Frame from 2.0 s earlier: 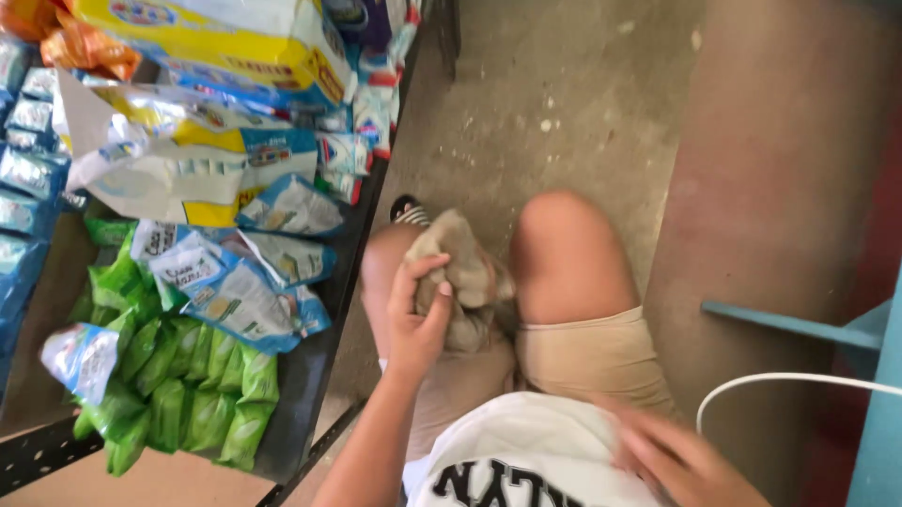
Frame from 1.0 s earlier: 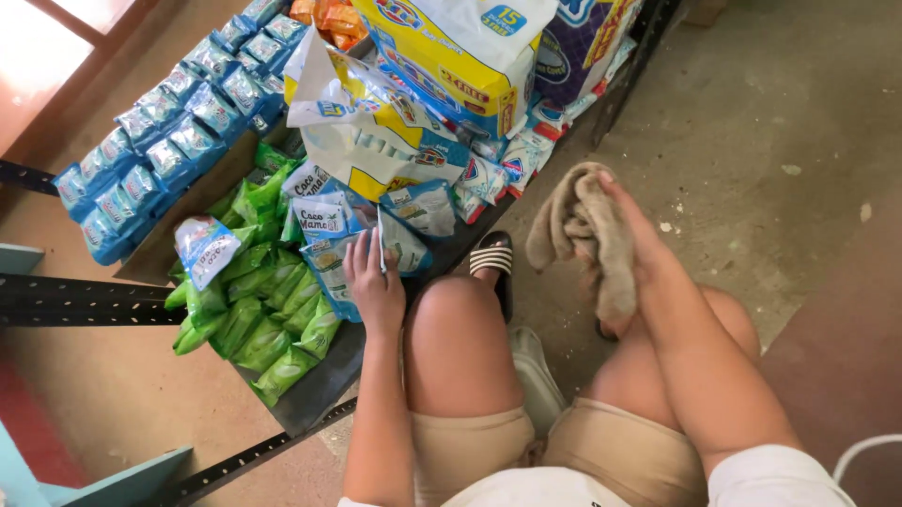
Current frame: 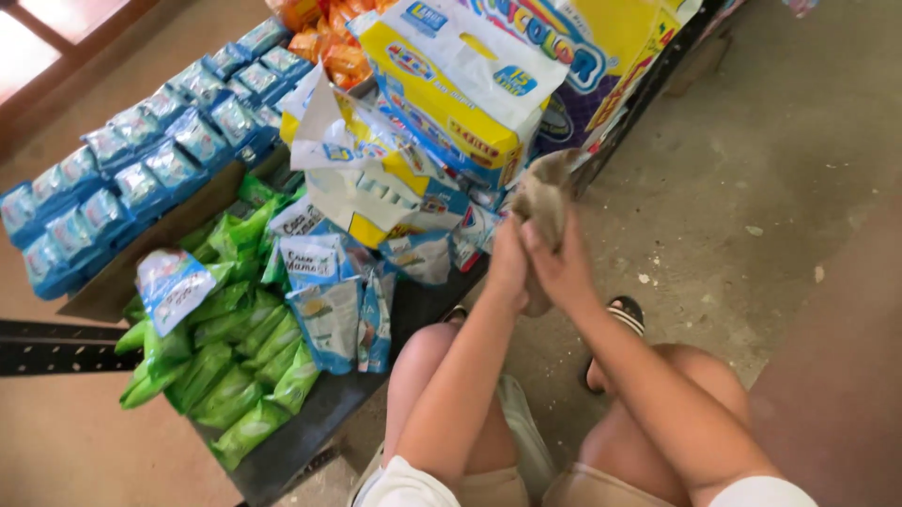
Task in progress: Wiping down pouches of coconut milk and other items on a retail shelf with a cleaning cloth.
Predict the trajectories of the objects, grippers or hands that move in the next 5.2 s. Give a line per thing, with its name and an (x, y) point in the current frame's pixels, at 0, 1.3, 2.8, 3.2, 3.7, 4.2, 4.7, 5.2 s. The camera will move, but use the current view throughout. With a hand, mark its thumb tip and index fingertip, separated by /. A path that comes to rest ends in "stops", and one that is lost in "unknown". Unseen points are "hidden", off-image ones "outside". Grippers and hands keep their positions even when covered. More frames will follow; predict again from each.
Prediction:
beige cleaning cloth: (543, 211) (548, 232) (535, 238) (529, 240) (552, 229) (566, 230) (551, 221) (548, 226)
blue and white coconut milk pouch: hidden hidden (539, 182) (529, 177) (525, 181) (522, 186) (532, 174) (525, 161)
left hand: (517, 201)/(540, 202) (534, 196)/(550, 202) (536, 179)/(562, 187) (514, 173)/(538, 177) (523, 214)/(544, 209) (481, 177)/(495, 156) (502, 195)/(524, 187) (497, 183)/(530, 189)
right hand: (523, 228)/(556, 195) (545, 237)/(558, 200) (527, 249)/(558, 198) (523, 254)/(548, 206) (545, 239)/(572, 194) (546, 251)/(557, 208) (525, 263)/(535, 216) (552, 231)/(559, 199)

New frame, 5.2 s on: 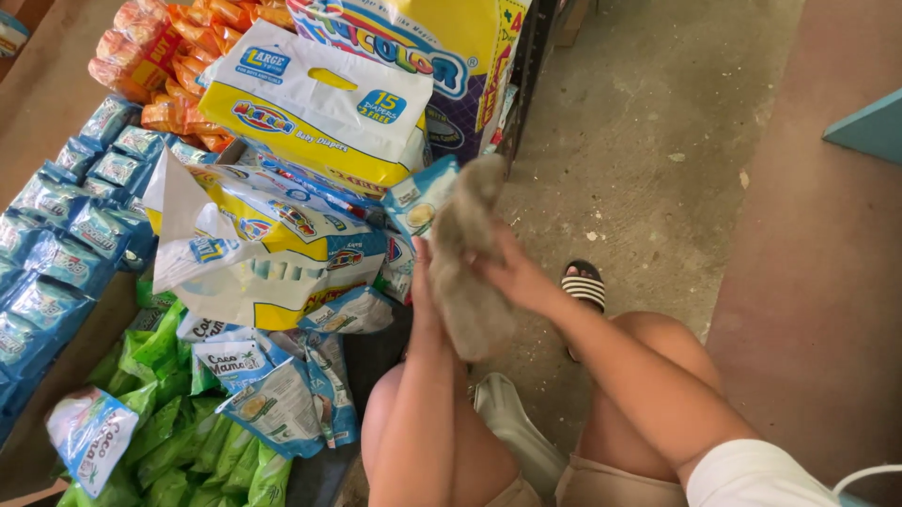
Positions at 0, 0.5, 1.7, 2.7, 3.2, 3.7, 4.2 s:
beige cleaning cloth: (469, 261) (484, 264) (433, 263) (477, 261) (476, 283) (499, 228) (506, 236)
blue and white coconut milk pouch: (423, 200) (466, 181) (380, 242) (427, 227) (429, 240) (498, 288) (507, 289)
left hand: (402, 233)/(442, 222) (406, 221)/(409, 239) (404, 268)/(417, 223) (391, 249)/(430, 210) (389, 249)/(429, 211) (458, 267)/(492, 254) (494, 269)/(486, 213)
right hand: (474, 267)/(472, 226) (483, 246)/(491, 240) (445, 331)/(442, 283) (468, 308)/(468, 273) (445, 332)/(427, 303) (484, 240)/(494, 217) (491, 240)/(498, 219)

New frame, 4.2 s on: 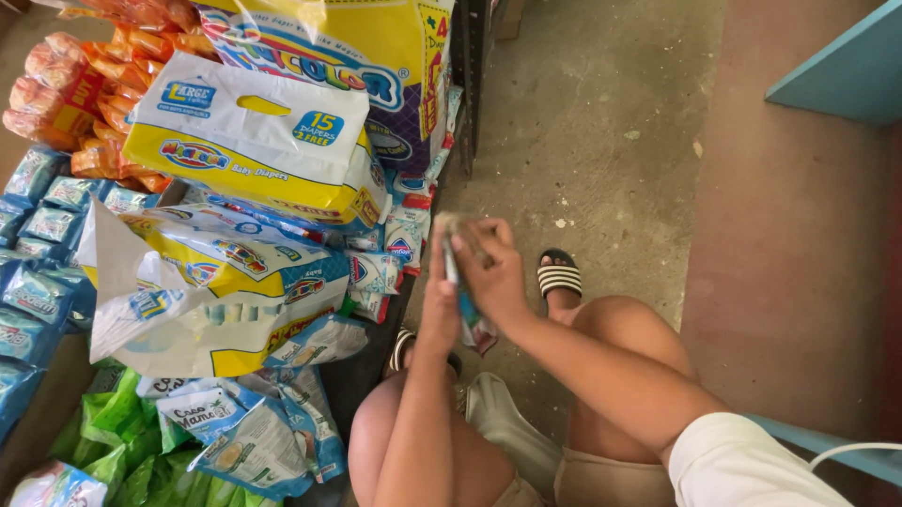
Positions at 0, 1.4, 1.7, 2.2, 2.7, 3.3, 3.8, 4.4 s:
beige cleaning cloth: (462, 239) (436, 263) (429, 256) (411, 328) (413, 315) (450, 309) (498, 337) (494, 391)
blue and white coconut milk pouch: (467, 296) (431, 288) (399, 285) (371, 272) (410, 261) (424, 340) (490, 447) (448, 458)
left hand: (448, 279)/(438, 219) (400, 263)/(424, 241) (357, 273)/(383, 227) (322, 272)/(333, 217) (369, 260)/(404, 230) (391, 297)/(413, 286) (448, 342)/(474, 346) (430, 472)/(414, 462)
right hand: (448, 245)/(452, 222) (429, 273)/(423, 245) (423, 270)/(418, 244) (402, 350)/(386, 321) (402, 333)/(401, 314) (445, 324)/(458, 308) (472, 356)/(479, 327) (485, 418)/(476, 374)

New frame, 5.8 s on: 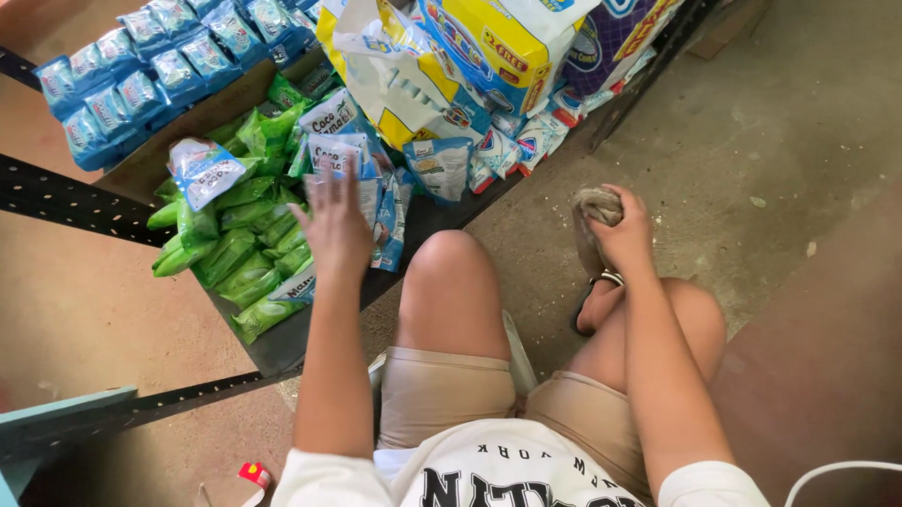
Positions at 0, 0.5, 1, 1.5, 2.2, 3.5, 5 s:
beige cleaning cloth: (595, 223) (594, 215) (639, 204) (560, 250) (589, 237) (614, 273) (545, 220)
blue and white coconut milk pouch: (361, 204) (360, 172) (584, 263) (557, 200) hidden (623, 251) (543, 187)
left hand: (357, 218)/(336, 159) (358, 194)/(348, 201) (580, 250)/(603, 239) (545, 191)/(559, 176) (565, 234)/(575, 200) (611, 270)/(631, 243) (503, 184)/(569, 189)
right hand: (585, 222)/(603, 186) (581, 213)/(603, 175) (629, 197)/(658, 177) (538, 269)/(560, 236) (564, 270)/(567, 241) (607, 296)/(636, 269) (539, 220)/(541, 190)

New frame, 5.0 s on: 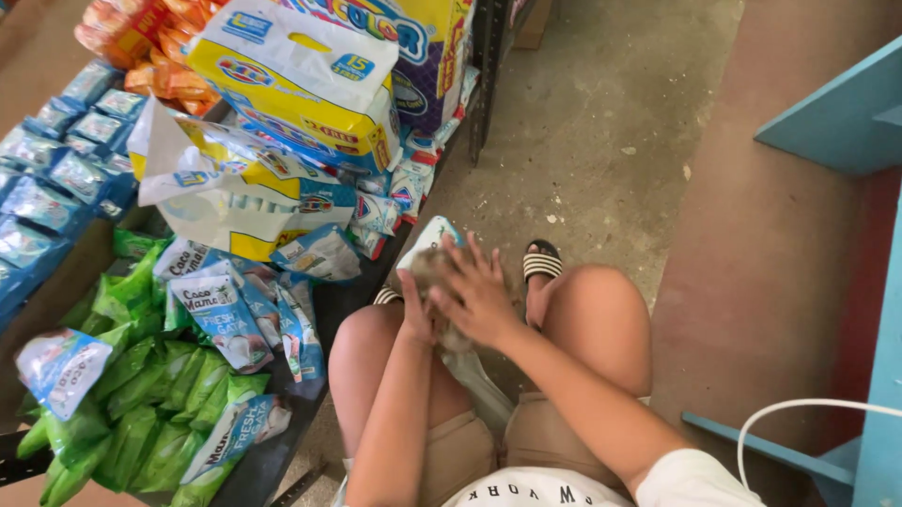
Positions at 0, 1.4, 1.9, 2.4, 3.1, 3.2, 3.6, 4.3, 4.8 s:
beige cleaning cloth: (440, 289) (443, 261) (434, 261) (469, 299) (526, 260) (527, 284) (522, 290) (514, 303) (459, 332)
blue and white coconut milk pouch: (430, 253) (421, 263) (424, 249) (396, 288) outside outside outside outside outside
left hand: (389, 271)/(455, 245) (400, 265)/(439, 256) (401, 265)/(439, 260) (355, 277)/(391, 244) (392, 425)/(392, 417) (321, 505)/(308, 490) outside outside (322, 386)/(290, 364)
right hand: (433, 292)/(425, 261) (441, 270)/(451, 239) (430, 278)/(444, 251) (448, 280)/(475, 280) (512, 259)/(540, 235) (528, 256)/(538, 247) (529, 262)/(526, 261) (512, 270)/(514, 267) (434, 346)/(466, 295)

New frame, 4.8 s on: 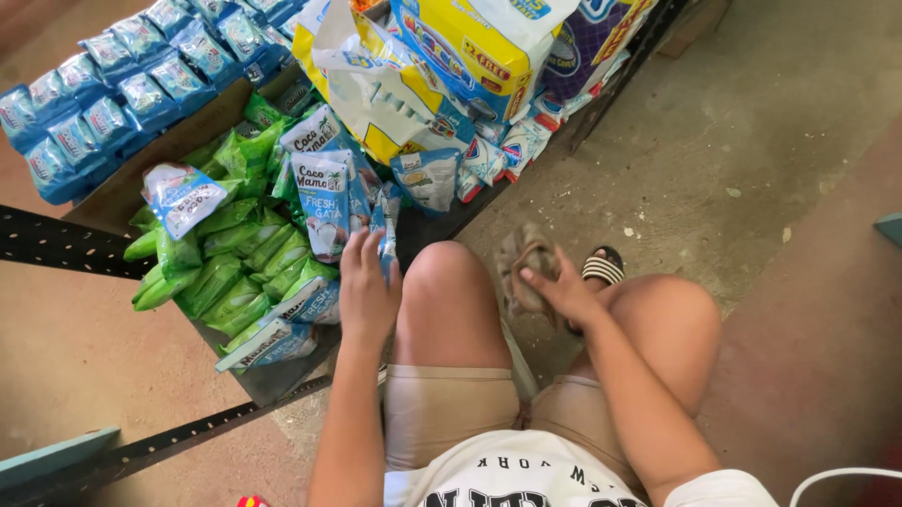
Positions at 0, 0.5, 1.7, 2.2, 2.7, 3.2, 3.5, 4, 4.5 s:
beige cleaning cloth: (526, 270) (526, 271) (467, 236) (425, 232) (453, 227) (468, 223) (482, 205) (484, 230) (545, 206)
blue and white coconut milk pouch: (385, 228) (381, 210) (341, 237) (349, 249) (362, 241) (367, 233) (389, 223) (537, 180) (518, 226)
blue and white coconut milk pouch: (427, 179) (427, 179) (427, 196) (423, 198) (418, 201) (424, 202) (413, 197) (394, 188) (394, 188)
left hand: (393, 266)/(377, 233) (380, 247)/(351, 204) (335, 279)/(296, 261) (342, 288)/(302, 270) (356, 279)/(317, 258) (361, 271)/(320, 251) (377, 258)/(345, 239) (510, 229)/(477, 187) (512, 235)/(504, 198)
right hand: (503, 271)/(541, 242) (515, 279)/(524, 243) (455, 199)/(453, 209) (424, 189)/(417, 200) (453, 182)/(441, 195) (459, 183)/(456, 184) (470, 173)/(470, 167) (493, 250)/(520, 195) (551, 231)/(565, 200)

